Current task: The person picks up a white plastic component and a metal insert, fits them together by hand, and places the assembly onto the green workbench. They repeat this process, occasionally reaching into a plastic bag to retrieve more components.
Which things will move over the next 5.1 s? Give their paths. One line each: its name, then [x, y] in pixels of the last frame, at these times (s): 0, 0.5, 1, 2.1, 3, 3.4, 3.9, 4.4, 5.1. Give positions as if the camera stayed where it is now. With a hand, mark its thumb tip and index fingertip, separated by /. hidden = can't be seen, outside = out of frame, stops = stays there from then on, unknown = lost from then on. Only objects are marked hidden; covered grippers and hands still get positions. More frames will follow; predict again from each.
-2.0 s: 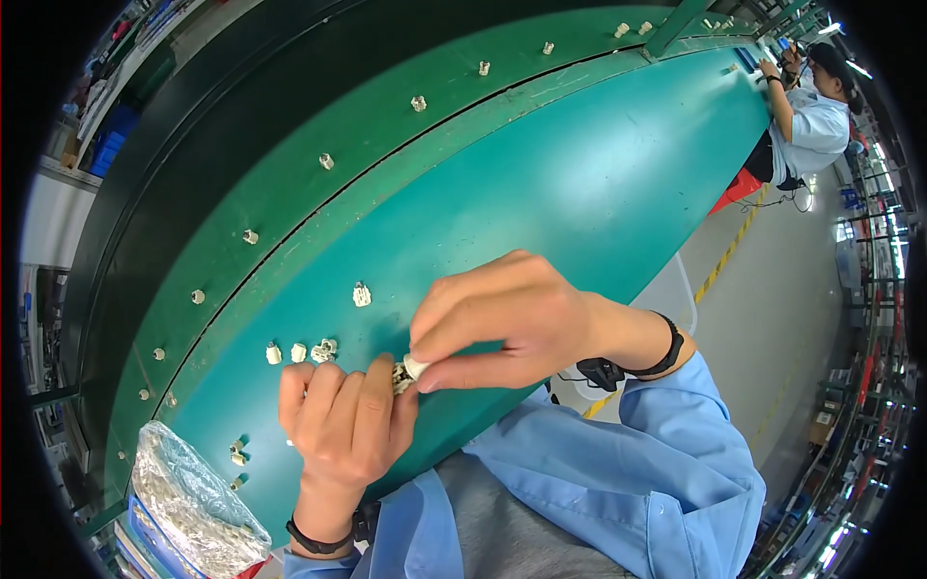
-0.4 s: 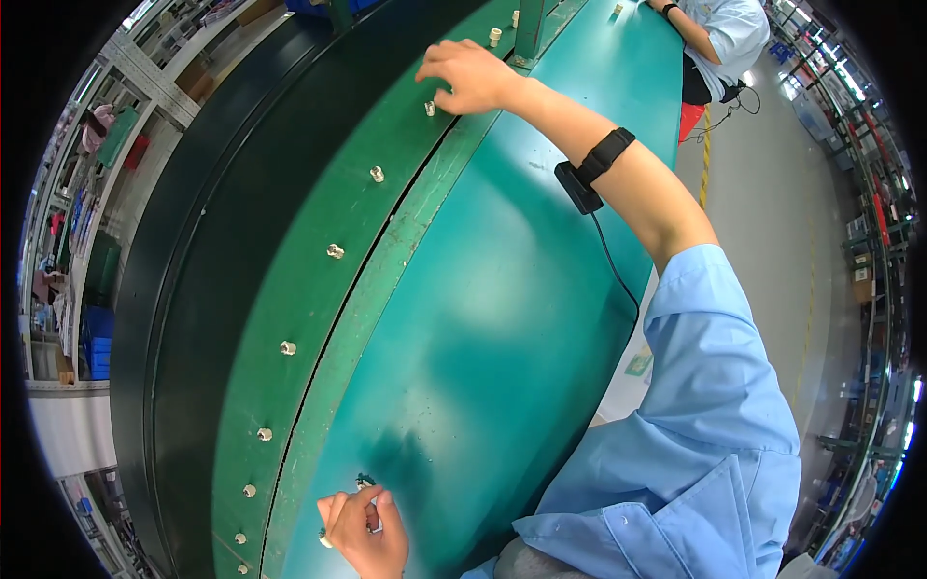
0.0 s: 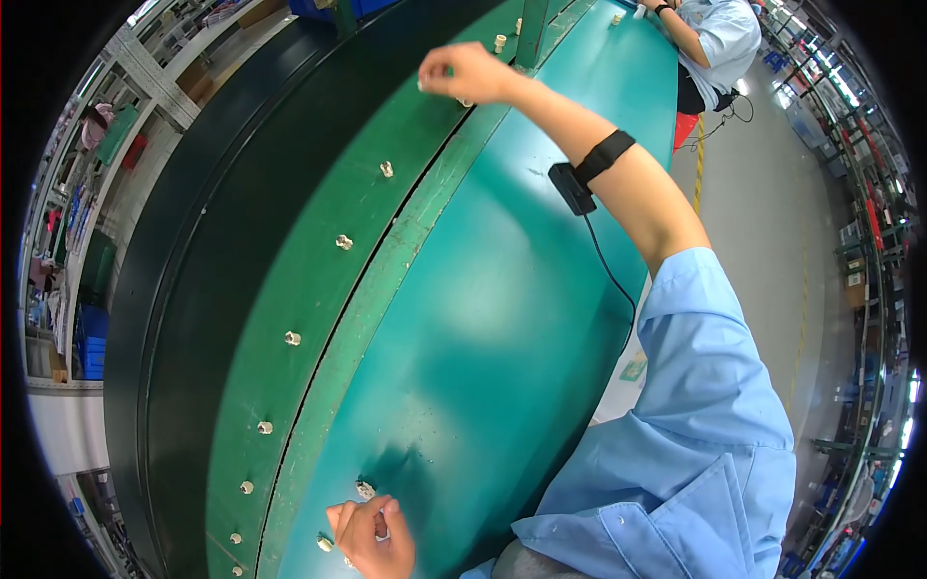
white plastic cap: hidden [470, 88] [472, 84] [474, 66] stops
white socket with metal insert: hidden hidden hidden hidden hidden outside hidden hidden [430, 550]
white socket with metal insert: [423, 84] hidden hidden hidden hidden hidden [420, 451] stops
white socket with metal insert: [387, 169] [387, 169] [387, 169] hidden [348, 313] [370, 391] [397, 466] stops
white socket with metal insert: [343, 242] [343, 242] [343, 242] [343, 242] [343, 242] [343, 242] [343, 242] [348, 229] [407, 436]
left hand: [393, 499]/[390, 498] [400, 497]/[400, 499] [405, 491]/[404, 494] [416, 485]/[417, 487] [421, 523]/[413, 522] [406, 570]/[394, 567] [424, 535]/[415, 534] [429, 531]/[415, 527] [309, 571]/[290, 567]
right hand: [435, 78]/[429, 77] [483, 68]/[484, 74] [468, 84]/[465, 74] [414, 111]/[414, 95] [365, 317]/[360, 306] [419, 460]/[408, 456] [434, 457]/[415, 445] [351, 215]/[352, 191] [433, 384]/[406, 380]

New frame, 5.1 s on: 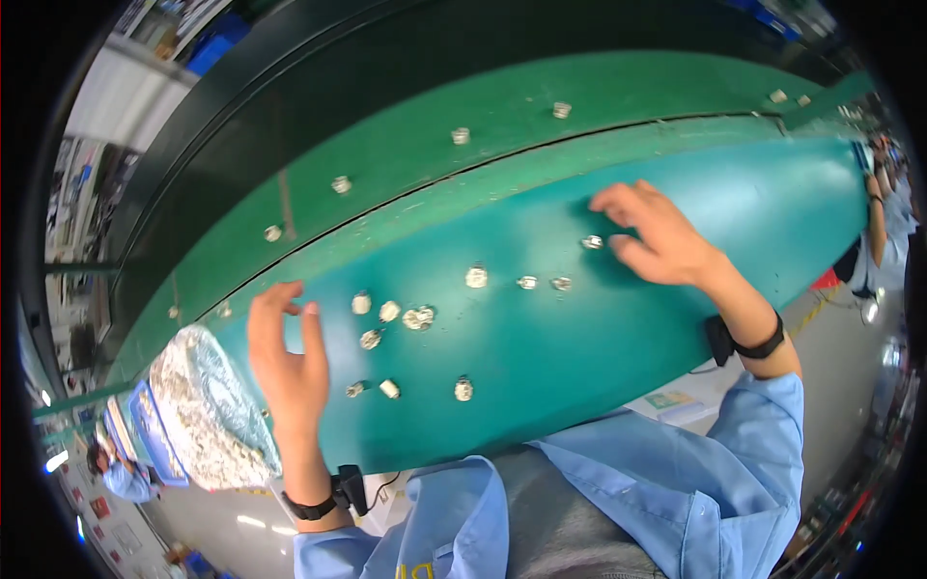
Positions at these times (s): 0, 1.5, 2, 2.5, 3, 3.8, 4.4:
white socket with metal insert: [561, 110] [561, 110] [561, 110] [561, 110] [561, 110] [561, 110] [685, 78]
white socket with metal insert: [174, 311] [288, 495] [287, 496] [288, 470] [408, 431] [587, 162] [631, 92]
white plastic cap: hidden hidden hidden [334, 428] [436, 408] [608, 181] [622, 87]
left hand: [323, 311]/[309, 290] [290, 501]/[283, 486] [293, 497]/[286, 484] [302, 468]/[290, 448] [418, 421]/[405, 400] [608, 205]/[608, 178] [643, 94]/[637, 82]
right hand: [624, 241]/[610, 217] [273, 447]/[269, 445] [265, 445]/[260, 447] [298, 473]/[273, 467] [424, 428]/[426, 419] [631, 199]/[636, 192] [693, 83]/[698, 81]

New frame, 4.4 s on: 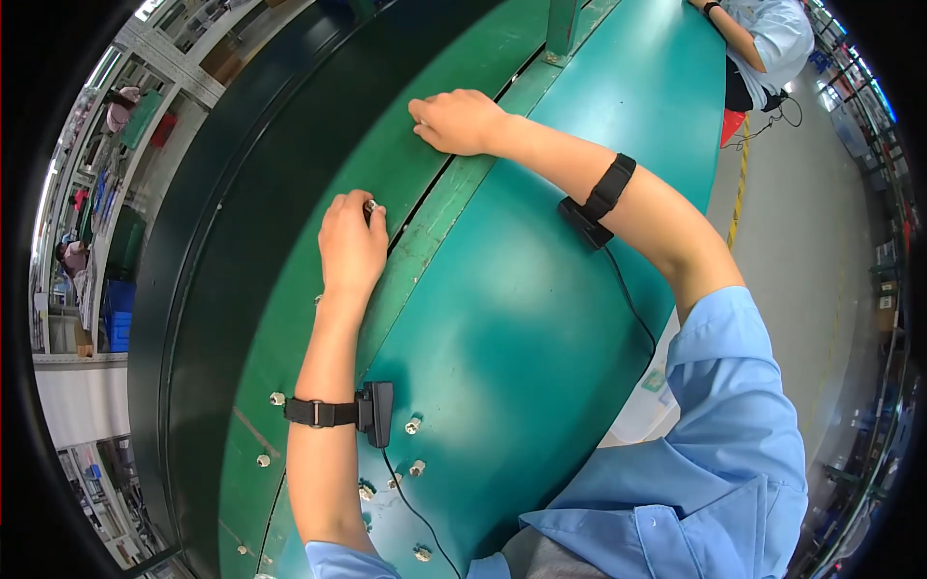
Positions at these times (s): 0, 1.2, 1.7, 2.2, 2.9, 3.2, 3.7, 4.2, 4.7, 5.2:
white socket with metal insert: [420, 123] outside outside outside [401, 551] [409, 546] [414, 563] [387, 575] [425, 564] [407, 483]
white socket with metal insert: [372, 213] [482, 77] stops
white plastic cap: [369, 207] [481, 66] stops
white plastic cap: hidden hidden hidden outside outside [400, 571] outside outside [429, 570] [404, 498]
left hand: [376, 213]/[365, 203] outside outside outside [403, 567]/[381, 563] [414, 556]/[390, 551] [415, 566]/[390, 567] [403, 578]/[374, 563] [425, 559]/[411, 554] [420, 482]/[392, 466]
right hand: [419, 132]/[426, 120] outside outside outside outside [417, 566]/[388, 573] outside outside outside/[426, 578] [410, 491]/[394, 465]

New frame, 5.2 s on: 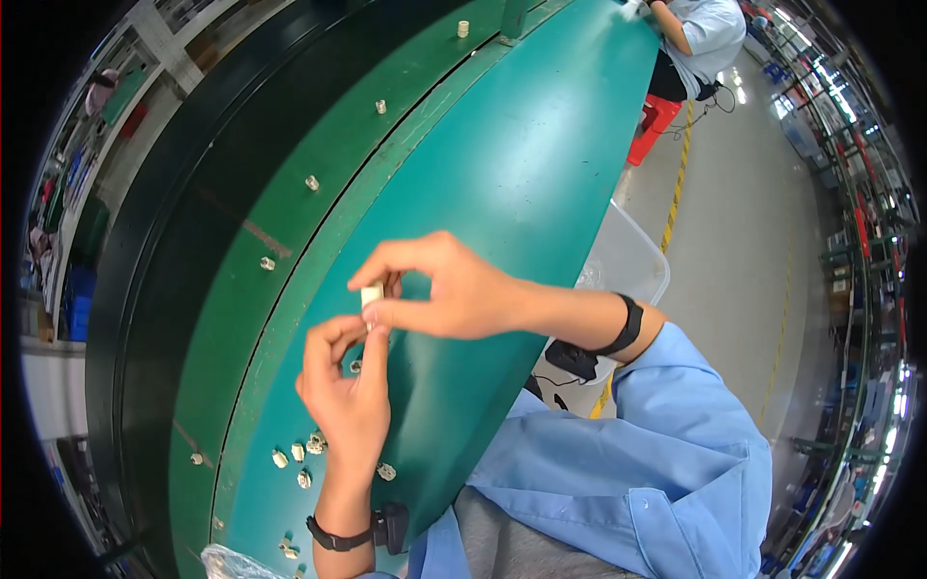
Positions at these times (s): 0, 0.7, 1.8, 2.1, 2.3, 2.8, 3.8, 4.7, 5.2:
white socket with metal insert: [372, 313] [437, 64] [480, 29] stops
white socket with metal insert: [381, 107] [381, 107] [334, 447] outside outside outside [335, 515] [354, 430] [348, 423]
white plastic cap: [372, 295] [436, 60] [480, 24] stops
white plastic cap: hidden hidden hidden hidden hidden outside [304, 523] [345, 417] [342, 413]
left hand: [384, 327]/[357, 308] [385, 302]/[378, 282] [319, 496]/[278, 499] outside outside outside [326, 534]/[306, 523] [355, 432]/[333, 414] [364, 419]/[342, 407]
right hand: [375, 318]/[362, 288] [427, 61]/[434, 51] [306, 520]/[294, 503] outside outside outside [311, 516]/[298, 517] [366, 420]/[343, 407] [357, 417]/[332, 405]

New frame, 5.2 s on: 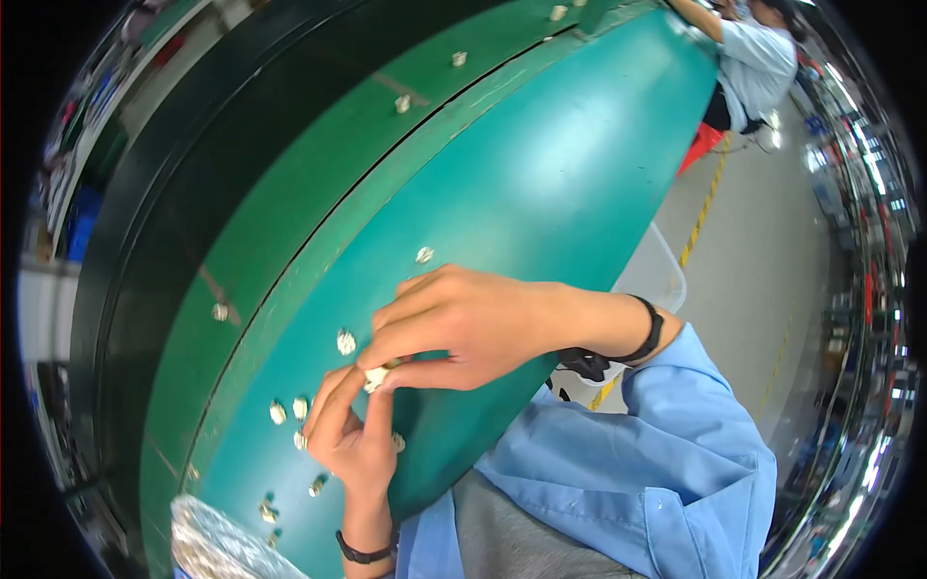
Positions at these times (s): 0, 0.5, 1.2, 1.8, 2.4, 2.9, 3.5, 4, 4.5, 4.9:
white socket with metal insert: [372, 385] [324, 199] [327, 163] [403, 89] stops
white socket with metal insert: [459, 59] [459, 59] [459, 36] [297, 525] outside outside [326, 521] [356, 496] [302, 402] [236, 284]
white socket with metal insert: [403, 103] [403, 103] [403, 103] [403, 103] [403, 103] [403, 103] [403, 103] [403, 103] [403, 103] [445, 72]
white plastic cap: [377, 373] [328, 187] [323, 154] [402, 78] stops
white plastic cap: hidden hidden hidden hidden hidden outside [322, 527] [307, 462] [298, 395] [235, 273]
left hand: [390, 383]/[369, 366] [339, 195]/[330, 187] [336, 159]/[314, 152] [300, 537]/[276, 544] outside outside [333, 517]/[305, 529] [359, 488]/[333, 489] [301, 396]/[286, 383] [243, 289]/[236, 284]
right hand: [394, 380]/[369, 363] [462, 70]/[463, 53] [461, 39]/[459, 30] [287, 555]/[283, 543] [315, 570]/[307, 571] outside [330, 518]/[303, 525] [363, 493]/[343, 509] [353, 351]/[323, 325] [437, 60]/[431, 50]

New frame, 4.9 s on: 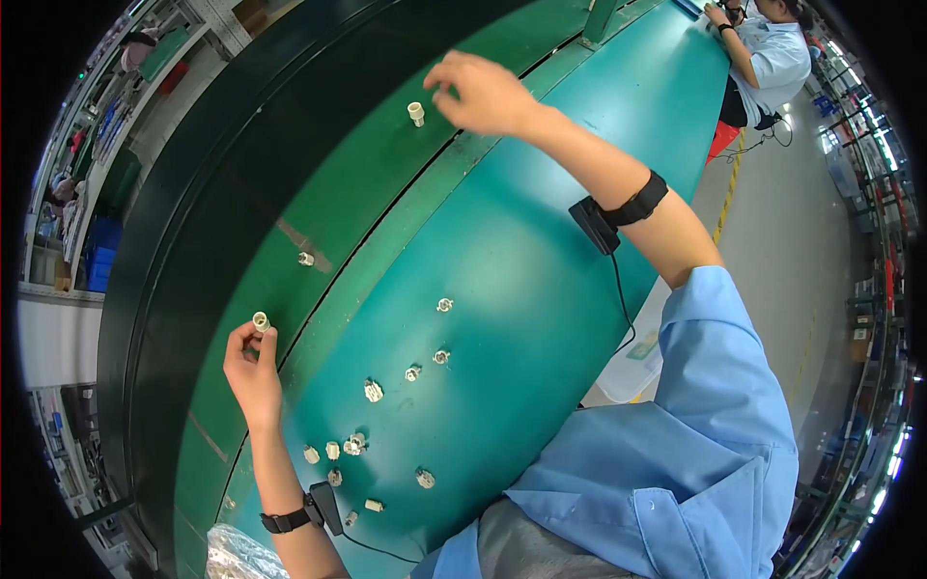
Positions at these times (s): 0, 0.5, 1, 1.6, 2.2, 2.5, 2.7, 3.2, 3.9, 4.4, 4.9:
white socket with metal insert: [262, 329] [273, 326] [307, 276] stops
white socket with metal insert: [467, 89] [492, 65] [305, 449] outside outside outside outside [385, 555] [331, 420] [257, 313] [256, 341]
white socket with metal insert: [306, 259] [306, 259] [306, 259] [306, 259] [306, 259] [306, 259] [306, 259] [306, 259] [306, 259] [387, 157] [376, 122]
white plastic cap: [261, 320] [271, 320] [300, 270] stops
white plastic cap: hidden hidden hidden hidden outside outside outside [389, 549] [328, 412] [253, 305] [253, 335]
left hand: [270, 333]/[263, 327] [281, 327]/[274, 325] [333, 457]/[278, 447] outside outside outside [354, 574]/outside [401, 530]/[372, 538] [341, 418]/[322, 409] [263, 318]/[255, 317] [270, 346]/[252, 339]
right hand: [443, 90]/[436, 79] [486, 66]/[487, 56] [323, 440]/[310, 419] outside outside outside outside [400, 554]/[375, 549] [359, 395]/[333, 359] [381, 166]/[379, 156] [360, 147]/[355, 134]

